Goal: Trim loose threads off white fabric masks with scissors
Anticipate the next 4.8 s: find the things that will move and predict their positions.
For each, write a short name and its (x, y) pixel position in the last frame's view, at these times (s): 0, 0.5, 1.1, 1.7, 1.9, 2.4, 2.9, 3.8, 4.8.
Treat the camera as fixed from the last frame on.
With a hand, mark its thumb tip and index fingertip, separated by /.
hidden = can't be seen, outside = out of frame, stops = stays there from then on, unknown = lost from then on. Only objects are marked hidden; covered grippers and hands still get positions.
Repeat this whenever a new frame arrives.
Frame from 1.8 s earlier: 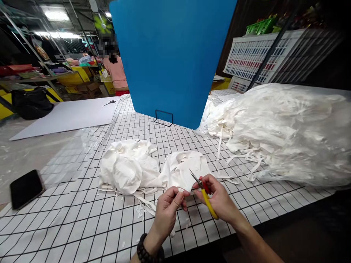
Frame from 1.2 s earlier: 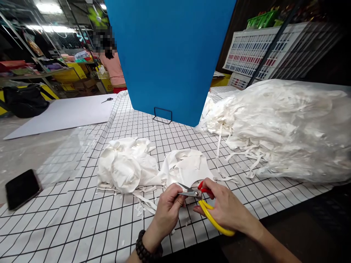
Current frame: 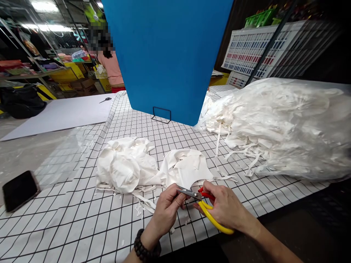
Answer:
scissors with red and yellow handles: (204, 200) (224, 172) (192, 196) (207, 196) (199, 195) (194, 191) (204, 203) (202, 205) (213, 195)
white fabric mask: (184, 168) (186, 167) (169, 173) (170, 178) (169, 177) (166, 178) stops
left hand: (185, 194)/(189, 201) (167, 180)/(172, 184) (174, 198)/(172, 203) (190, 198)/(192, 203) (189, 200)/(190, 205) (184, 198)/(190, 205) (184, 195)/(187, 203) (184, 198)/(187, 206) (181, 191)/(184, 200)
right hand: (198, 203)/(207, 200) (214, 179)/(223, 176) (193, 196)/(196, 194) (197, 205)/(205, 196) (192, 199)/(198, 190) (185, 198)/(192, 189) (198, 216)/(204, 200) (195, 213)/(203, 203) (203, 204)/(215, 196)

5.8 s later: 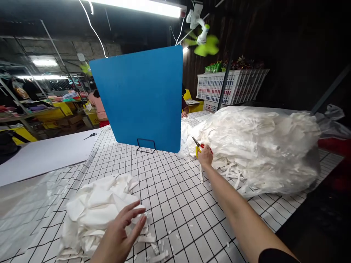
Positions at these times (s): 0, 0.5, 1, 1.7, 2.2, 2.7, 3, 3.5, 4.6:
scissors with red and yellow handles: (199, 148) (192, 143) (209, 161) (203, 170) (191, 156) (172, 206) (160, 214) (173, 224) (171, 185)
white fabric mask: hidden hidden hidden hidden (186, 172) (161, 204) (154, 213) (156, 219) (152, 196)
bunch of white fabric masks: (193, 140) (190, 139) (205, 160) (195, 219) (173, 216) stops
right hand: (198, 150)/(201, 147) (190, 143)/(192, 140) (203, 167)/(206, 162) (200, 175)/(207, 173) (186, 157)/(189, 156) (156, 218)/(169, 210) (147, 224)/(163, 214) (159, 226)/(168, 217) (161, 195)/(170, 181)

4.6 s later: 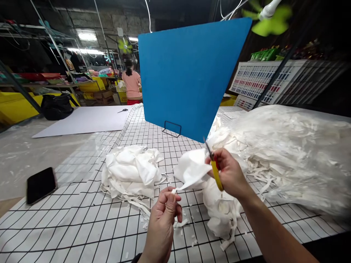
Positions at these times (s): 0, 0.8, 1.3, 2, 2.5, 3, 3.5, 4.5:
scissors with red and yellow handles: (214, 164) (215, 222) (215, 224) (215, 225) (230, 187) (197, 175) (206, 167) (202, 182)
white fabric mask: (193, 168) (189, 185) (190, 186) (189, 186) (190, 188) (173, 189) (178, 190) (165, 192)
left hand: (173, 195)/(178, 198) (191, 210)/(196, 218) (192, 212)/(196, 222) (192, 213)/(197, 222) (184, 208)/(191, 215) (143, 195)/(146, 196) (135, 180)/(138, 178) (184, 189)/(191, 190)
right hand: (203, 170)/(211, 161) (206, 237)/(218, 219) (208, 235)/(219, 221) (209, 233)/(222, 225) (219, 195)/(228, 190) (194, 181)/(199, 175) (200, 179)/(203, 173) (192, 193)/(197, 183)

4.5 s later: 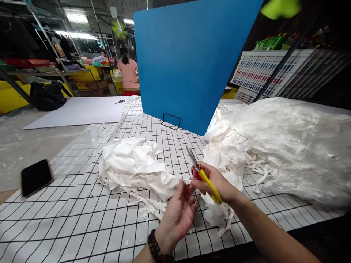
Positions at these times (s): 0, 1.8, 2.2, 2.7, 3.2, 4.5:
scissors with red and yellow handles: (201, 174) (168, 165) (182, 166) (194, 186) (195, 208) (196, 211)
white fabric mask: (163, 184) (160, 190) (164, 182) (169, 186) stops
left hand: (183, 181)/(190, 182) (156, 203)/(165, 204) (162, 193)/(172, 196) (167, 195)/(174, 199) (175, 200)/(179, 211) (176, 203)/(182, 212)
right hand: (191, 185)/(197, 175) (162, 173)/(168, 163) (177, 172)/(183, 165) (185, 193)/(192, 185) (189, 217)/(197, 203) (189, 216)/(203, 210)

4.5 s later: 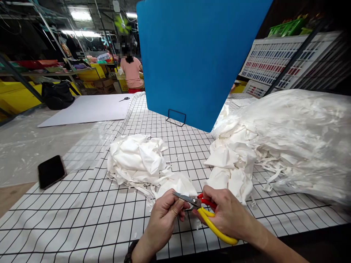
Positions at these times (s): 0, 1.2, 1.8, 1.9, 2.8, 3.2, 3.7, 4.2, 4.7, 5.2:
scissors with red and yellow handles: (203, 208) (240, 155) (238, 164) (233, 178) (199, 187) (198, 191) (213, 203) (210, 206) (211, 207) (226, 183)
white fabric mask: (177, 185) (141, 158) stops
white fabric mask: hidden (228, 176) (202, 177) (198, 177) (188, 181) (189, 178) (194, 178) (194, 179) stops
left hand: (184, 200)/(189, 208) (223, 182)/(218, 172) (189, 178)/(185, 181) (193, 186)/(194, 198) (187, 198)/(191, 202) (186, 195)/(191, 203) (190, 194)/(193, 205) (191, 196)/(192, 209) (192, 197)/(196, 208) (187, 192)/(192, 201)
right hand: (196, 213)/(211, 208) (225, 164)/(229, 155) (221, 166)/(230, 160) (219, 179)/(228, 173) (189, 192)/(196, 185) (189, 196)/(196, 188) (204, 216)/(214, 199) (203, 214)/(213, 202) (203, 213)/(215, 206) (215, 192)/(223, 186)

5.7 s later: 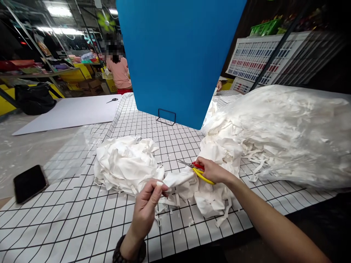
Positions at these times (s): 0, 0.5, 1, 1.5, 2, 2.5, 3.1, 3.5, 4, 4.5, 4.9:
scissors with red and yellow handles: (196, 169) (216, 149) (186, 126) (189, 159) (195, 159) (185, 194) (201, 191) (178, 184) (176, 184) (187, 173) (201, 193)
white fabric mask: (181, 182) (177, 170) (157, 168) (163, 175) (160, 174) (162, 178) (161, 175) (160, 176) (159, 173) (160, 173) (163, 172)
left hand: (160, 187)/(167, 190) (130, 163)/(134, 164) (127, 169)/(130, 172) (157, 177)/(148, 163) (169, 188)/(171, 188) (176, 191)/(181, 202) (178, 181)/(183, 187) (169, 189)/(169, 205) (173, 193)/(177, 200) (168, 185)/(175, 192) (174, 186)/(180, 190)
right hand: (196, 175)/(200, 169) (203, 152)/(212, 148) (170, 138)/(175, 131) (187, 168)/(192, 162) (188, 177)/(190, 171) (188, 194)/(188, 190) (201, 198)/(203, 189) (171, 191)/(178, 179) (177, 192)/(177, 181) (176, 183)/(183, 174) (193, 208)/(202, 190)

